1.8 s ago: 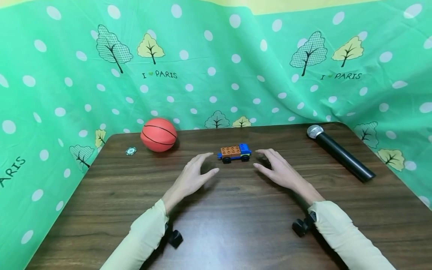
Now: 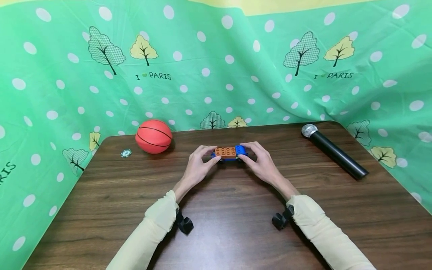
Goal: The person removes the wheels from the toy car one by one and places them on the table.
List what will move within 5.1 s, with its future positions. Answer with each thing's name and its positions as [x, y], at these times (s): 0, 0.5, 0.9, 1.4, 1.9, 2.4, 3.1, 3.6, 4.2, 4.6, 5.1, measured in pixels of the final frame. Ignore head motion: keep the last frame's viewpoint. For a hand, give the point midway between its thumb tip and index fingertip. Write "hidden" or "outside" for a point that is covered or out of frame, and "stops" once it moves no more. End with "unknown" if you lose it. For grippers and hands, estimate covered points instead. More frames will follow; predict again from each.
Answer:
blue and orange toy car: [229, 153] [228, 156] [226, 158] [223, 162] [224, 160] [226, 163] stops
small black toy wheel: [222, 163] [221, 165] [219, 168] [214, 176] [220, 174] [233, 176] stops
left hand: [225, 153] [224, 156] [223, 159] [229, 158] [229, 154] [231, 155] stops
right hand: [247, 151] [247, 154] [246, 156] [240, 158] [243, 153] [240, 150] [236, 150] stops

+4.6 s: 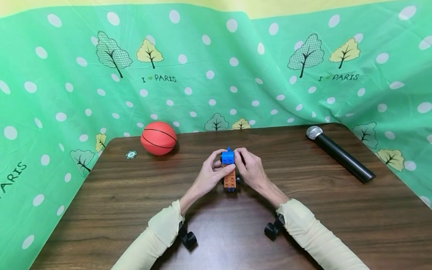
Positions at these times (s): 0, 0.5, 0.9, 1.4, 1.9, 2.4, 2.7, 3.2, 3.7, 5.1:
small black toy wheel: hidden hidden hidden hidden hidden [237, 153] [242, 153] [246, 153] stops
small black toy wheel: [238, 180] [238, 179] [238, 179] [237, 179] [236, 180] [233, 176] [232, 177] stops
left hand: [238, 160] [237, 159] [237, 159] [236, 159] [236, 159] [232, 155] [230, 157] stops
right hand: [241, 155] [240, 152] [241, 154] [240, 154] [240, 155] [242, 151] [245, 150] [250, 153] stops

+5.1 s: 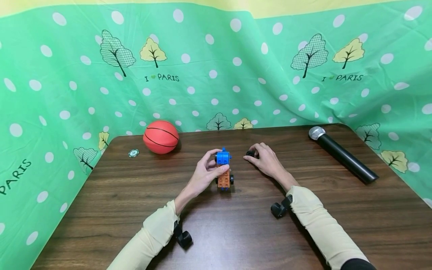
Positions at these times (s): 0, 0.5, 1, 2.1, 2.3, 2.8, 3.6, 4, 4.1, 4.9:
blue and orange toy car: [224, 169] [223, 168] [223, 167] [223, 161] stops
right hand: [254, 155] [256, 152] [244, 159] [235, 167] stops

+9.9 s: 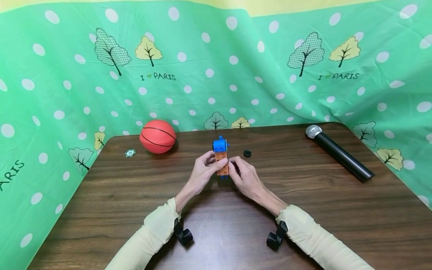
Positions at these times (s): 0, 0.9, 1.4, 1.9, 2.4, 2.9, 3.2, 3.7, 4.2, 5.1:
small black toy wheel: hidden hidden hidden hidden hidden [237, 161] [241, 160] [246, 159] [255, 154] [258, 152]
right hand: [235, 165] [236, 166] [236, 163] [237, 163] [238, 165] [240, 161] [244, 160] [251, 159] [261, 154] [264, 150]

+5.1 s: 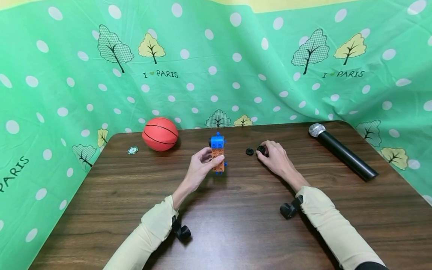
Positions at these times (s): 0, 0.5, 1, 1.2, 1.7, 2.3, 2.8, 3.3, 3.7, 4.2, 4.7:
blue and orange toy car: [218, 154] [218, 154] [218, 155] [218, 156] [227, 163] [225, 159] [221, 159] [221, 162] [225, 166] stops
left hand: [227, 154] [227, 155] [227, 156] [227, 156] [236, 165] [230, 154] [226, 150] [230, 153] [234, 156] stops
right hand: [267, 149] [266, 150] [266, 150] [267, 149] [246, 148] [241, 151] [234, 167] [237, 161] [239, 152] stops

